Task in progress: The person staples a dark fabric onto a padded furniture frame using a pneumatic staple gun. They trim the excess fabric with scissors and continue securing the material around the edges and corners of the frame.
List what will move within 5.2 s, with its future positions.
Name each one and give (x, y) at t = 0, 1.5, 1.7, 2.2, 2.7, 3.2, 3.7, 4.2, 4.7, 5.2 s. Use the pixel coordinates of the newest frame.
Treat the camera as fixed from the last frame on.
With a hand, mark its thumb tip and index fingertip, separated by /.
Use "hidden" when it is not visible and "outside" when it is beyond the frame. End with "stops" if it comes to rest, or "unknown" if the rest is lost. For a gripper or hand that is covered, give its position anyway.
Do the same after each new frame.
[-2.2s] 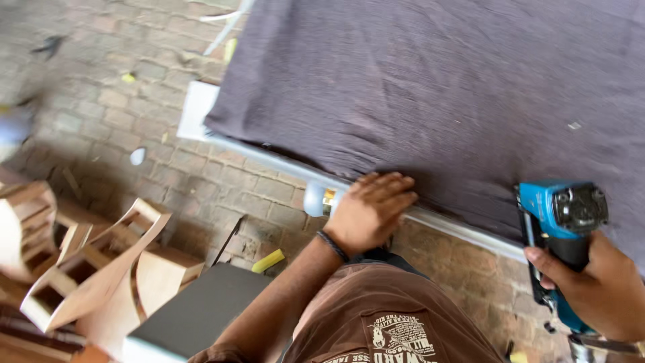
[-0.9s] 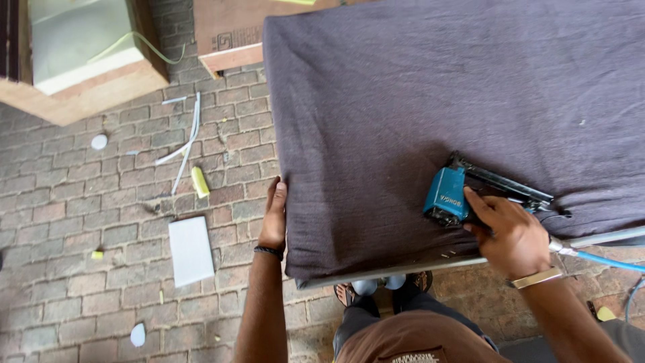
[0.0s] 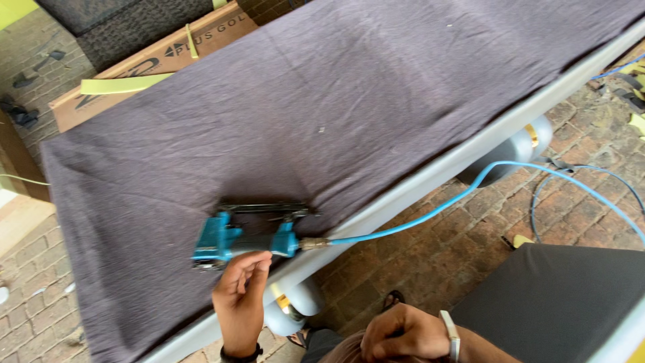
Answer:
blue pneumatic staple gun: (247, 237) hidden hidden hidden (267, 223) stops
large brass-handled scissors: hidden outside outside outside outside (576, 57) (435, 177) (303, 282) (182, 281) (145, 360)
left hand: (265, 263)/(264, 253) (421, 135)/(415, 133) (505, 81)/(492, 67) (591, 38)/(566, 28) (602, 99)/(587, 106) (575, 190)/(546, 181) (550, 281)/(529, 269) (346, 311)/(347, 307) outside (49, 361)/(39, 345)
right hand: (379, 354)/(373, 359) (565, 108)/(566, 112) outside outside unknown

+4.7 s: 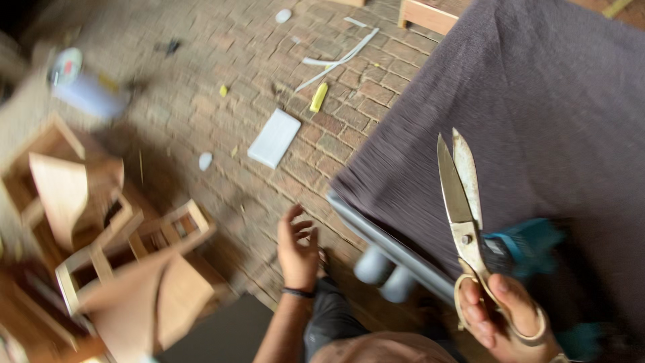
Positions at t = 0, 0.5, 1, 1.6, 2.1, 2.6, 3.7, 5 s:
large brass-handled scissors: (468, 240) (371, 231) (365, 260) (289, 201) (299, 146) (340, 81) (386, 57) outside
strip of dark purple-grey fabric: hidden (325, 146) (287, 154) (313, 113) (329, 95) (344, 62) (415, 15) outside
left hand: (319, 231)/(306, 208) (317, 127)/(333, 117) (283, 135)/(295, 142) (297, 132)/(293, 138) (301, 120)/(291, 125) (294, 89)/(291, 94) (376, 34)/(376, 36) outside
right hand: (488, 279)/(474, 302) (347, 274)/(348, 292) (335, 290)/(338, 304) (252, 222)/(274, 237) (277, 163)/(276, 181) (316, 102)/(316, 126) (357, 73)/(353, 94) outside/(395, 22)

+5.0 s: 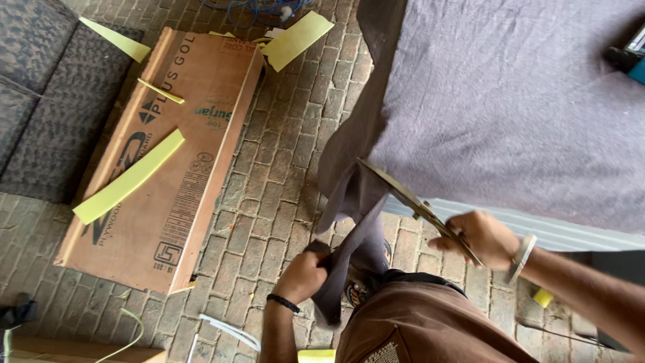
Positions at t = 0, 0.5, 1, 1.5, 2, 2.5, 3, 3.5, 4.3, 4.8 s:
large brass-handled scissors: (421, 210) (412, 212) (361, 236) (349, 182) (353, 114) (354, 114) (363, 78) (354, 114) outside outside
strip of dark purple-grey fabric: (351, 217) (349, 170) (330, 132) (321, 108) (319, 88) (335, 56) (346, 13) outside outside outside
left hand: (322, 273)/(326, 271) (387, 208)/(383, 209) (319, 183)/(327, 185) (297, 190)/(307, 193) (277, 175)/(288, 182) (359, 90)/(368, 75) (337, 58)/(343, 60) (333, 30)/(342, 33) (313, 29)/(319, 34) outside
right hand: (431, 241)/(441, 249) (423, 253)/(440, 246) (333, 257)/(356, 280) (323, 194)/(329, 217) (330, 132)/(332, 154) (335, 127)/(333, 147) (339, 86)/(340, 107) (324, 113)/(332, 138) (366, 1)/(364, 28) outside

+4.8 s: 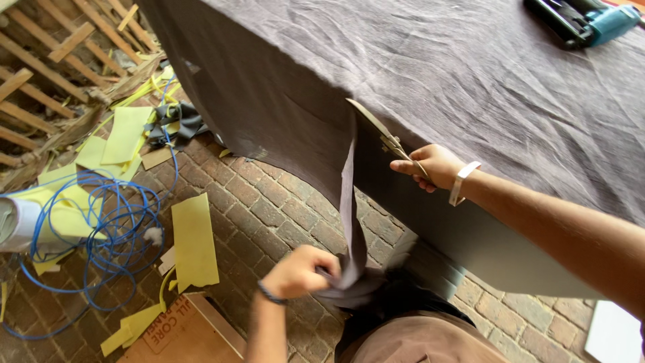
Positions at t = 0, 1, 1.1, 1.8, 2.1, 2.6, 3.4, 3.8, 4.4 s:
large brass-handled scissors: (393, 144) (383, 139) (378, 133) (386, 145) (375, 136) (327, 97) (257, 55) stops
strip of dark purple-grey fabric: (307, 161) (279, 129) (279, 121) (263, 93) (261, 92) (248, 87) (204, 87) (205, 79) (196, 40)
left hand: (326, 279)/(332, 280) (346, 119)/(343, 122) (343, 121)/(342, 126) (318, 107)/(315, 112) (322, 116)/(322, 118) (297, 130)/(301, 132) (229, 151)/(231, 155) (207, 98)/(201, 87) (226, 65)/(231, 65)
right hand: (393, 161)/(412, 174) (387, 152)/(400, 168) (383, 151)/(396, 166) (382, 164)/(402, 173) (378, 160)/(402, 166) (326, 114)/(343, 127) (257, 74)/(277, 84) (262, 70)/(278, 84) (251, 69)/(271, 83)

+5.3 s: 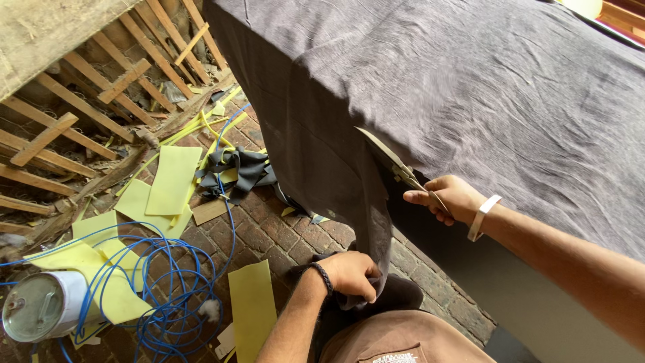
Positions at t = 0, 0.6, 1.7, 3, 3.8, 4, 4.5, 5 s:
large brass-handled scissors: (403, 173) (365, 146) (357, 135) (262, 64) (241, 45) (219, 34) (195, 35) (204, 58)
strip of dark purple-grey fabric: (343, 187) (300, 199) (289, 118) (246, 121) (213, 56) (199, 55) (182, 89) (183, 96)
left hand: (369, 296)/(374, 287) (282, 284)/(285, 275) (322, 145)/(322, 147) (241, 182)/(249, 181) (215, 62)/(218, 65) (203, 67)/(206, 67) (176, 99)/(189, 96) (174, 125)/(188, 124)
right hand: (407, 198)/(429, 212) (367, 168)/(387, 181) (358, 157)/(373, 171) (261, 81)/(278, 97) (238, 58)/(255, 75) (220, 51)/(240, 67) (191, 50)/(206, 66) (197, 75)/(207, 90)

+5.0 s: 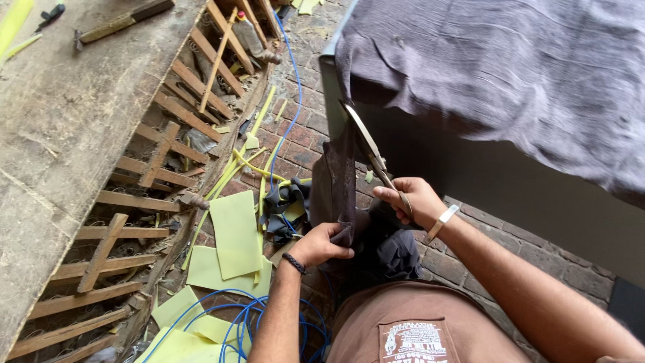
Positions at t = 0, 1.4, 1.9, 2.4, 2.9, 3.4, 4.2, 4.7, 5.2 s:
large brass-handled scissors: (378, 164) outside outside outside outside outside stops
strip of dark purple-grey fabric: (338, 207) outside (433, 305) (416, 293) (421, 284) (419, 263) (434, 311) (410, 302) (366, 317)
left hand: (354, 254)/(357, 240) (468, 345)/(461, 332) (450, 333)/(439, 309) (419, 299)/(403, 279) (429, 288)/(413, 272) (421, 253)/(429, 246) (422, 292)/(413, 273) (405, 337)/(380, 288) (354, 337)/(353, 304)
right hand: (376, 189)/(389, 201) outside/(455, 350) (496, 308)/(490, 298) (642, 162)/outside (611, 129)/(604, 116) (455, 289)/(448, 247) (453, 324)/(442, 269) (417, 279)/(404, 270) (416, 355)/(419, 279)

